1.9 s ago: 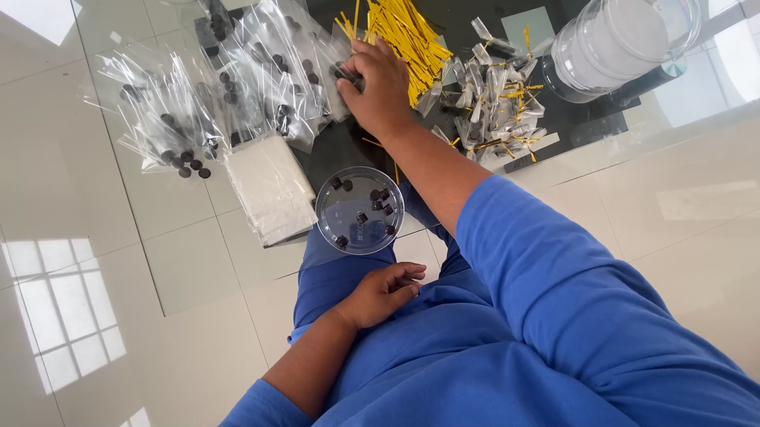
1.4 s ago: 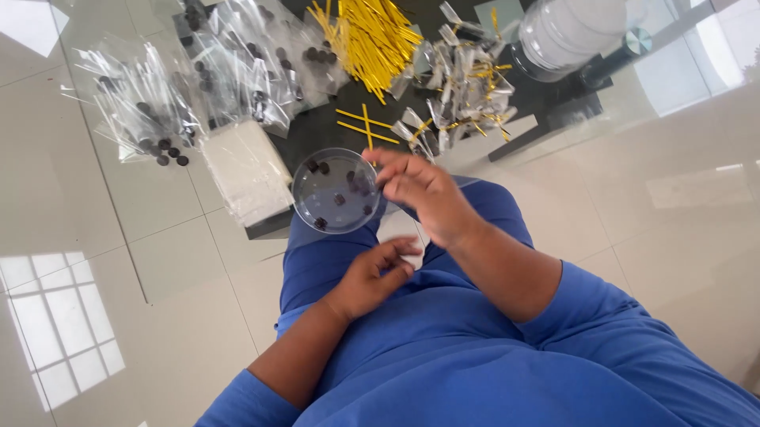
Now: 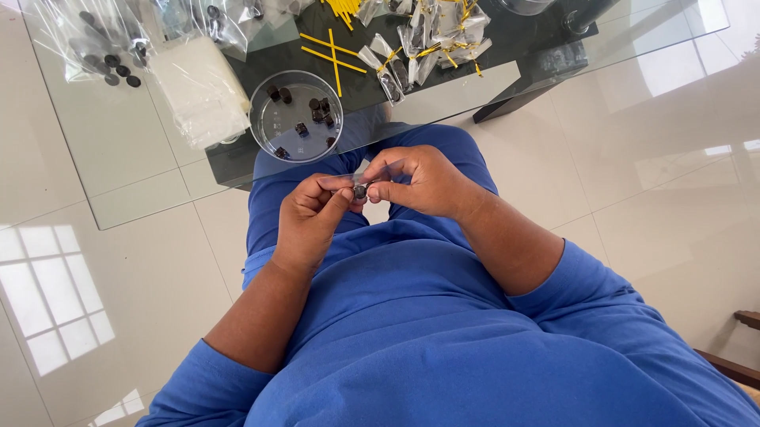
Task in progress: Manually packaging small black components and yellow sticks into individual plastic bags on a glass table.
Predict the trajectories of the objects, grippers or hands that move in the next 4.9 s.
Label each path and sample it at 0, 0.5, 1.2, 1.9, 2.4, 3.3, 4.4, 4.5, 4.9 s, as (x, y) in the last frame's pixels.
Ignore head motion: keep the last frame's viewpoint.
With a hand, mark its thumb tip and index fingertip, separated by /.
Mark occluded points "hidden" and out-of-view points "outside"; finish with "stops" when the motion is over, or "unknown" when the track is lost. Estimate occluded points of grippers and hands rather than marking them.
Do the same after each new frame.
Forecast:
right hand: (366, 190)/(361, 181) (355, 179)/(355, 181) (356, 188)/(357, 188) (376, 186)/(370, 174) (374, 177)/(375, 175) (376, 180)/(367, 174) stops

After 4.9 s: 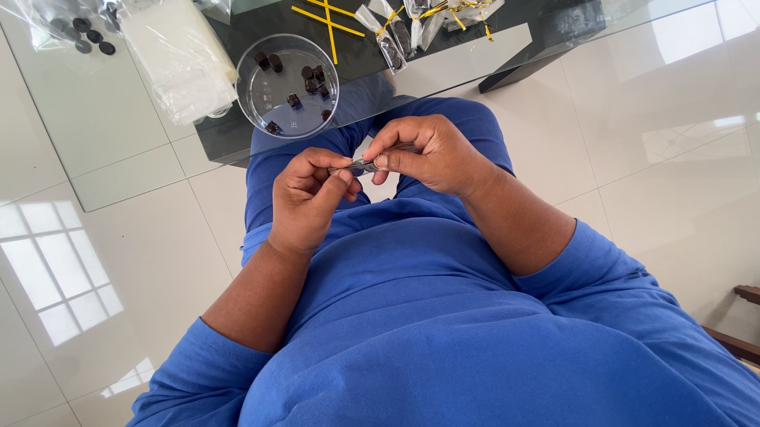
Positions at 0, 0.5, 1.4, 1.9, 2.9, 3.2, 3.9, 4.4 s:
clear plastic bag with black pieces: (363, 166) (369, 163) (370, 177) (364, 179) (358, 170) (356, 171) (345, 167) (347, 154)
gold twist tie: (328, 21) (328, 21) (328, 21) (328, 21) (323, 32) (341, 65) (376, 92) hidden
small clear packet tied with gold: (385, 39) (385, 39) (385, 39) (385, 39) (385, 39) (385, 39) (395, 66) (399, 68)
left hand: (349, 172)/(349, 163) (343, 166)/(347, 158) (368, 185)/(375, 170) (366, 185)/(369, 171) (353, 182)/(355, 173) (353, 183)/(356, 172) (345, 174)/(346, 161) (343, 157)/(343, 152)
right hand: (374, 164)/(365, 158) (365, 168)/(361, 158) (369, 172)/(377, 172) (353, 167)/(370, 166) (348, 65)/(348, 42) (364, 109)/(367, 70) (392, 102)/(402, 105) (400, 124)/(401, 122)

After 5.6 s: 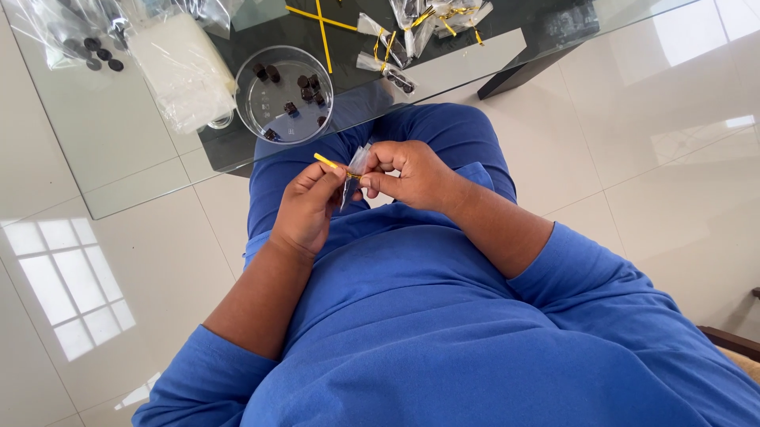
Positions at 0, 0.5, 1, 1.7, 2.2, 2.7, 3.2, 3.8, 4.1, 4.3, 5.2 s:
clear plastic bag with black pieces: (353, 177) (357, 195) (371, 201) (370, 184) (355, 173) (361, 162) (376, 162) (361, 173) (367, 146) (357, 178) (353, 177)
gold twist tie: (337, 167) (343, 186) hidden hidden (360, 181) (349, 179) (364, 169) (367, 170) (366, 157) (373, 180) (375, 149)
left hand: (340, 172)/(344, 174) (352, 194)/(355, 188) (365, 207)/(364, 162) (331, 167)/(331, 175) (365, 196)/(356, 188) (339, 174)/(347, 172) (326, 154)/(335, 130) (373, 196)/(366, 189) (346, 173)/(375, 174) (306, 151)/(368, 153) (325, 167)/(367, 160)
right hand: (360, 182)/(362, 182) (363, 193)/(339, 164) (371, 204)/(365, 198) (367, 182)/(371, 180) (356, 178)/(361, 174) (354, 175)/(341, 154) (361, 172)/(368, 163) (366, 165)/(368, 166) (371, 158)/(372, 157) (357, 173)/(358, 175) (360, 164)/(364, 167)

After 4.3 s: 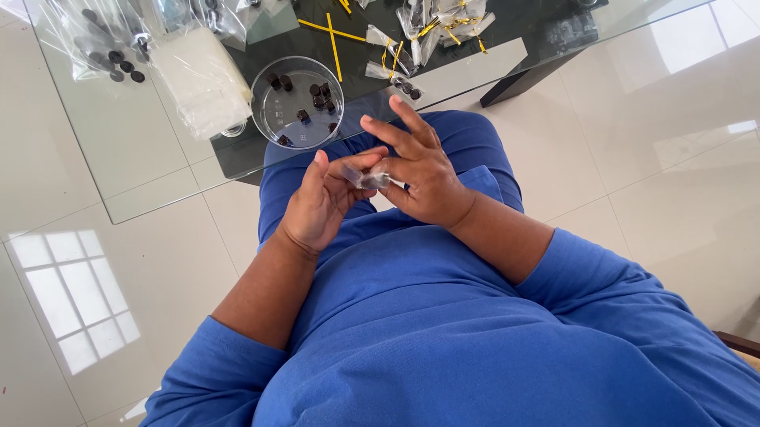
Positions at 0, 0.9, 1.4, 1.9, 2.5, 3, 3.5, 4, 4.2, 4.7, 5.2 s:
clear plastic bag with black pieces: (368, 179) (364, 179) (379, 144) hidden hidden hidden hidden hidden hidden hidden hidden
clear plastic bag with black pieces: hidden hidden hidden hidden outside outside outside (279, 86) (328, 104) (391, 124) (372, 130)
gold twist tie: (385, 179) (388, 150) (390, 134) hidden hidden hidden hidden hidden hidden hidden hidden
left hand: (319, 153)/(379, 155) (337, 169)/(377, 162) (370, 193)/(388, 190) (369, 197)/(380, 184) (369, 191)/(382, 179) (358, 189)/(374, 178) (359, 190)/(374, 179) (296, 127)/(304, 115) (320, 136)/(320, 131) (381, 149)/(382, 136) (362, 146)/(371, 135)
right hand: (369, 174)/(369, 176) (371, 166)/(375, 169) (392, 126)/(395, 128) outside (274, 29)/(266, 14) outside outside (290, 85)/(300, 93) (333, 122)/(328, 95) (395, 129)/(394, 131) (379, 137)/(383, 134)

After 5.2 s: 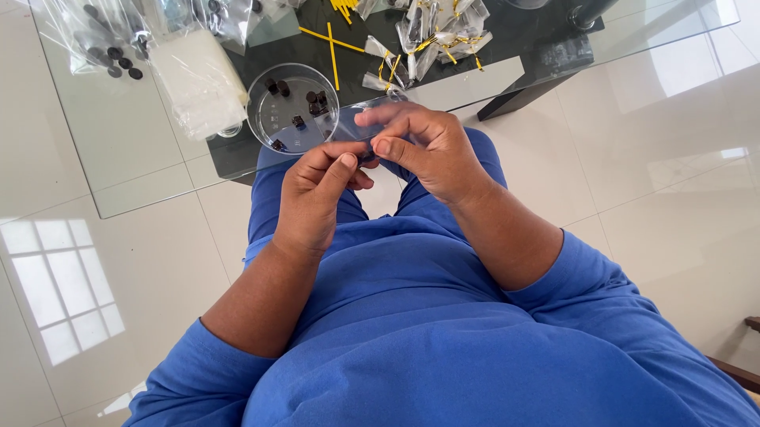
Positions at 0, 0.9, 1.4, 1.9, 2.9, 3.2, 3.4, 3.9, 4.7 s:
clear plastic bag with black pieces: (363, 142) (355, 150) (357, 157) (356, 167) (362, 168) (361, 171) stops
left hand: (355, 156)/(364, 146) (353, 163)/(355, 150) (352, 165)/(352, 155) (343, 166)/(347, 155) (352, 176)/(351, 164) (345, 172)/(346, 162) (351, 175)/(351, 161) (338, 168)/(343, 159) (340, 175)/(345, 165)
right hand: (371, 149)/(375, 146) (363, 151)/(369, 152) (355, 165)/(360, 156) (364, 163)/(363, 158) (366, 170)/(368, 163) (360, 173)/(357, 164) (364, 169)/(361, 161) (361, 180)/(361, 164) (371, 173)/(364, 162)

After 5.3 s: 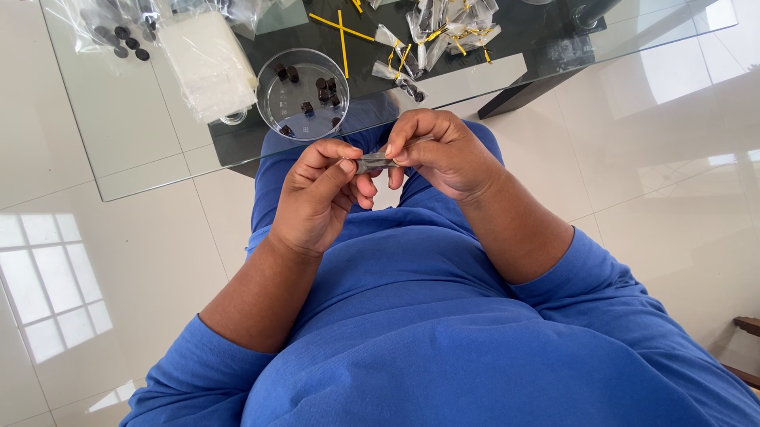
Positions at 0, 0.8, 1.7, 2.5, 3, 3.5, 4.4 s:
clear plastic bag with black pieces: (375, 163) (377, 161) (363, 194) (376, 219) (362, 210) (356, 182) (357, 171)
gold twist tie: (341, 27) (341, 27) (341, 27) (341, 27) (341, 27) (342, 30) (358, 63)
gold twist tie: (343, 43) (343, 43) (343, 43) (343, 43) (343, 43) (343, 43) (359, 75)
left hand: (352, 163)/(357, 150) (373, 176)/(366, 159) (365, 187)/(365, 187) (379, 221)/(385, 216) (376, 220)/(372, 212) (357, 180)/(355, 178) (356, 164)/(351, 162)
right hand: (395, 160)/(391, 152) (373, 165)/(374, 153) (362, 191)/(360, 183) (373, 219)/(371, 208) (358, 206)/(354, 199) (360, 38)/(359, 28) (380, 116)/(367, 102)

